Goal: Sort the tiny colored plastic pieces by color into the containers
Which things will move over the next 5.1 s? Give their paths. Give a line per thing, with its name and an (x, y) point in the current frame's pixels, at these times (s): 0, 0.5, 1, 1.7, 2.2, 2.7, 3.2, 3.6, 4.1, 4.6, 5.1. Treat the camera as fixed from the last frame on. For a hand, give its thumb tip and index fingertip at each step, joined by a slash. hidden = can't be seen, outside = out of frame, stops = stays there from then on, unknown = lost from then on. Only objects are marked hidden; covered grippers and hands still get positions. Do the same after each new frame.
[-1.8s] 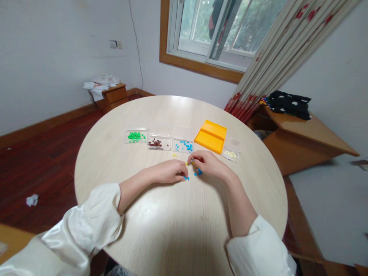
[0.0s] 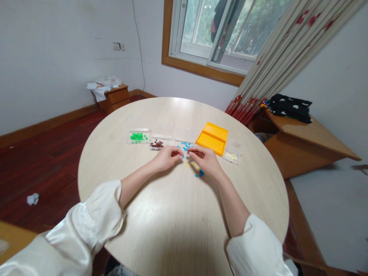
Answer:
left hand: (181, 158)/(183, 159) (186, 157)/(184, 156) (182, 153)/(180, 150) (179, 150)/(175, 148) (174, 147)/(173, 147) (175, 150)/(174, 149) (175, 151)/(175, 150) (175, 151)/(175, 150) (176, 151)/(175, 150) (186, 157)/(185, 159) (190, 158)/(188, 161)
right hand: (188, 153)/(185, 150) (184, 156)/(182, 156) (192, 146)/(191, 144) (186, 154)/(182, 154) (195, 147)/(191, 142) (203, 172)/(202, 170) (203, 172)/(203, 175) (206, 170)/(204, 173) (206, 169)/(204, 172) (197, 159)/(195, 162) (190, 158)/(186, 160)

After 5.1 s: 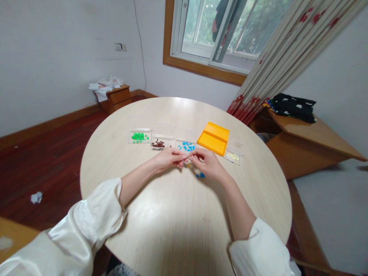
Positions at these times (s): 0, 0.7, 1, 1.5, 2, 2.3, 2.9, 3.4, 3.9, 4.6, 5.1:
left hand: (191, 158)/(189, 161) (182, 149)/(179, 151) (144, 125)/(145, 126) (137, 135)/(138, 133) (137, 135)/(139, 130) (140, 132)/(142, 128) (156, 135)/(159, 135) (172, 148)/(174, 149) stops
right hand: (191, 158)/(187, 160) (191, 156)/(189, 154) (195, 156)/(192, 157) (209, 171)/(207, 172) (208, 173)/(202, 173) (207, 171)/(203, 174) (202, 167)/(200, 170) (199, 146)/(195, 145) (203, 180)/(199, 176) (200, 172)/(198, 172) (199, 146)/(198, 141)

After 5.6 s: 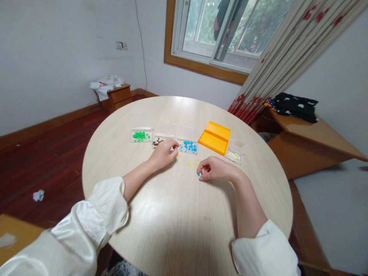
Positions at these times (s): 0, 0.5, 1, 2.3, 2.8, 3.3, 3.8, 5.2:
round blue plastic piece: (199, 175) (197, 159) hidden hidden hidden hidden hidden hidden
left hand: (175, 149)/(178, 149) (176, 150)/(179, 150) (178, 155)/(181, 157) (176, 158)/(179, 160) stops
right hand: (201, 179)/(198, 177) (197, 163)/(197, 162) (205, 145)/(202, 143) (204, 170)/(202, 169) (203, 167)/(202, 170) (204, 167)/(202, 171) (204, 167)/(202, 171) (206, 162)/(204, 166)

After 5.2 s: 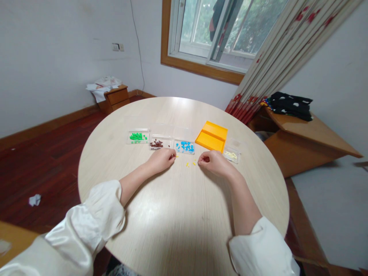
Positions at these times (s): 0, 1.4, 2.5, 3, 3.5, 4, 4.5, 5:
yellow plastic piece: (187, 165) (187, 165) (187, 165) (187, 164) (186, 165) (187, 165) (187, 165) (202, 151)
right hand: (202, 162)/(200, 166) (196, 163)/(191, 165) (196, 166)/(190, 167) (189, 166)/(185, 165) (189, 165)/(185, 167) (188, 166)/(185, 166) (190, 165)/(187, 167) (202, 151)/(200, 151)

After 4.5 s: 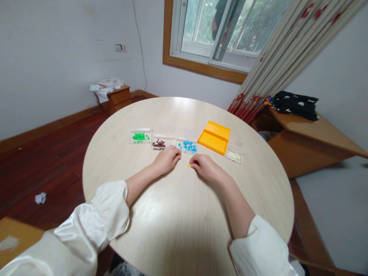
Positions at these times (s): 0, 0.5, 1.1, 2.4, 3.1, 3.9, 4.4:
yellow plastic piece: (190, 165) (205, 151) hidden hidden hidden hidden hidden
right hand: (193, 165)/(190, 166) (205, 151)/(203, 151) (226, 145)/(222, 139) (183, 155)/(182, 156) stops

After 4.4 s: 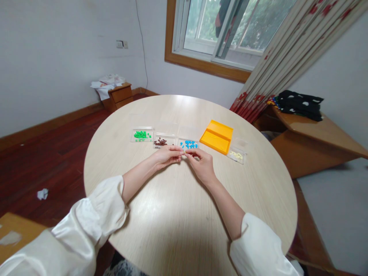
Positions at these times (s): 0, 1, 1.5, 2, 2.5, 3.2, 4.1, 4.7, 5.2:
left hand: (186, 154)/(183, 152) (184, 156)/(183, 153) (183, 156)/(184, 153) (183, 155)/(182, 152) (184, 154)/(184, 152) (182, 147)/(178, 151) (182, 149)/(180, 152) (186, 152)/(185, 154) (184, 154)/(189, 154)
right hand: (186, 153)/(184, 154) (186, 153)/(184, 155) (186, 153)/(184, 155) (189, 153)/(186, 154) (188, 153)/(186, 150) (207, 145)/(206, 146) (224, 144)/(223, 134) (185, 155)/(183, 152) (191, 153)/(188, 153)

